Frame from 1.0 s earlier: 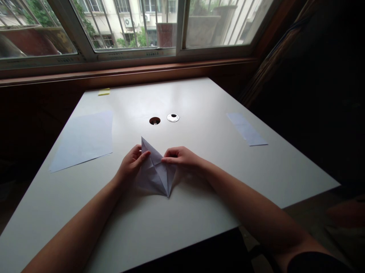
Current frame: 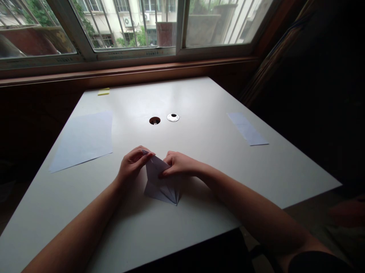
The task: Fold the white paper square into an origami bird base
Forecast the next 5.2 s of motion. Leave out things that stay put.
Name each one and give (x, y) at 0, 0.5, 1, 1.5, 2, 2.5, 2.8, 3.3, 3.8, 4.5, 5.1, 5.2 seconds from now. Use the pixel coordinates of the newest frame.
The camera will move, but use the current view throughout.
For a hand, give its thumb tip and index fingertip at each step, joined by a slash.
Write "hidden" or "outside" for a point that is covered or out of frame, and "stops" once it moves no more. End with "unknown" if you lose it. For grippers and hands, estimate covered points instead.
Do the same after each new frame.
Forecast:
folded white origami paper: (159, 179) (163, 180) (164, 178) (164, 159) (167, 159) (161, 154) (161, 153) (162, 153) (162, 156) stops
left hand: (152, 155)/(153, 157) (146, 151)/(146, 157) (143, 149)/(144, 155) (139, 146)/(138, 144) (160, 166)/(167, 157) (159, 164)/(159, 147) (155, 163)/(156, 147) (150, 161)/(158, 153) (150, 160)/(156, 154) (154, 163)/(161, 157) (151, 161)/(158, 155) (150, 160)/(157, 154)

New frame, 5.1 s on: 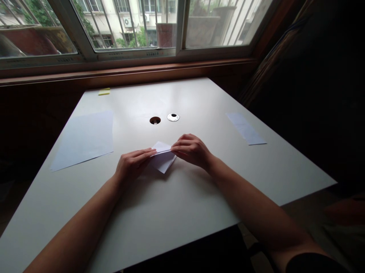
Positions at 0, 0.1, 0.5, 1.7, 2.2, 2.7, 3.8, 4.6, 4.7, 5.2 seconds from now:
folded white origami paper: (162, 156) (162, 156) (162, 155) (160, 160) (158, 165) (160, 165) (157, 162) (168, 155) (168, 154) (166, 152)
left hand: (151, 160)/(158, 154) (151, 159)/(157, 153) (151, 160)/(160, 154) (157, 163)/(156, 142) (153, 156)/(152, 154) (156, 158)/(157, 153) (148, 152)/(150, 148) (160, 169)/(167, 157) (162, 170)/(168, 156) (164, 177)/(167, 155)
right hand: (174, 152)/(171, 153) (175, 152)/(172, 152) (181, 143)/(178, 144) (168, 159)/(170, 157) (165, 161)/(166, 161) (163, 160)/(165, 161) (167, 160)/(162, 153) (177, 151)/(174, 151) (177, 150)/(174, 150) (169, 154)/(163, 146)

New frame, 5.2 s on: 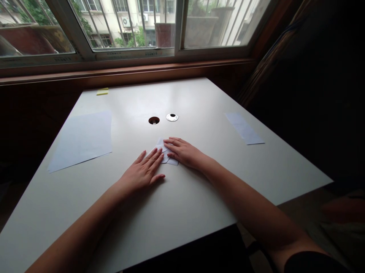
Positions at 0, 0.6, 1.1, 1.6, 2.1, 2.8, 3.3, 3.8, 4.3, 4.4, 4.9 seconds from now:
folded white origami paper: (165, 152) (162, 153) (161, 153) (163, 154) (160, 152) (159, 151) (157, 154) (154, 153) (155, 153) (156, 153) (150, 160)
left hand: (164, 177)/(166, 155) (143, 191)/(147, 166) (133, 182)/(133, 161) (149, 163)/(159, 160) (150, 163)/(158, 159) (149, 166)/(158, 162) (141, 160)/(154, 153) (131, 152)/(137, 144) (147, 160)/(154, 149) (151, 163)/(156, 151) (145, 156)/(143, 143)
right hand: (168, 154)/(162, 146) (171, 151)/(165, 144) (171, 151)/(165, 144) (171, 151)/(165, 145) (163, 162)/(156, 159) (165, 165)/(157, 161) (164, 165)/(157, 150) (165, 171)/(157, 153) (162, 170)/(158, 151) (163, 170)/(158, 151) (164, 172)/(157, 169)

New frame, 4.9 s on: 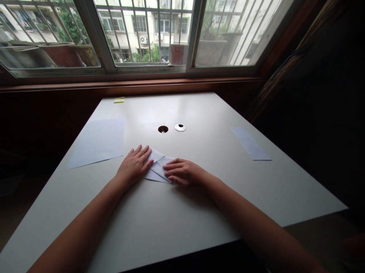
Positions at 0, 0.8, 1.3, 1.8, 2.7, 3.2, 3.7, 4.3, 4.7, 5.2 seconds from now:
folded white origami paper: (158, 166) (158, 167) (157, 169) (157, 168) (158, 171) (159, 167) (162, 166) (162, 164) (162, 160) (163, 157)
left hand: (153, 162)/(152, 150) (155, 163)/(156, 150) (155, 163)/(157, 152) (154, 160)/(154, 149) (155, 164)/(161, 155) (155, 163)/(153, 154) (155, 169)/(166, 163) (160, 173)/(168, 168) (159, 172)/(167, 168) (155, 165)/(164, 161)
right hand: (171, 179)/(164, 175) (168, 179)/(161, 167) (167, 182)/(158, 172) (169, 184)/(161, 181) (171, 182)/(165, 181) (173, 180)/(169, 173) (174, 171)/(170, 168) (176, 168)/(173, 168) (175, 170)/(172, 171) (174, 175)/(169, 174)

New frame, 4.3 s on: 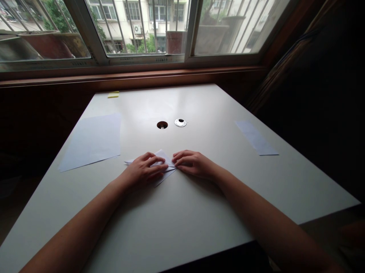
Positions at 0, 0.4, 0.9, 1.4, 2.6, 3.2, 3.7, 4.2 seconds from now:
folded white origami paper: (163, 164) (163, 160) (163, 156) (168, 168) (174, 175) (173, 175) (175, 173) (175, 173)
left hand: (161, 174)/(169, 168) (160, 172)/(168, 168) (156, 165)/(165, 160) (157, 174)/(169, 171) (163, 183)/(171, 182) (164, 186)/(169, 186) (164, 192)/(173, 190) (165, 192)/(173, 192)
right hand: (179, 168)/(175, 168) (178, 170)/(175, 171) (176, 175)/(172, 175) (176, 169)/(171, 168) (179, 178)/(179, 172) (176, 183)/(177, 181) (180, 179)/(181, 179) (177, 182)/(178, 181)

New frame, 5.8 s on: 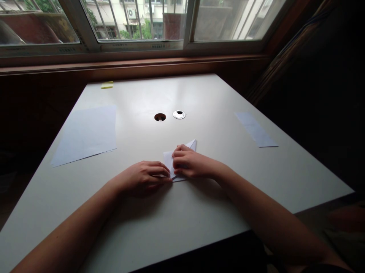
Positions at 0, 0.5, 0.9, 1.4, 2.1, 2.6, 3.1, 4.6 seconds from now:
folded white origami paper: (174, 164) (174, 163) (175, 163) (174, 164) (174, 164) (174, 163) (175, 164) (182, 161)
right hand: (175, 172)/(177, 172) (176, 173)/(177, 171) (176, 173)/(177, 171) (176, 173)/(177, 171) (176, 173)/(177, 171) (176, 172)/(177, 171) (176, 171)/(176, 169) (191, 165)/(188, 150)

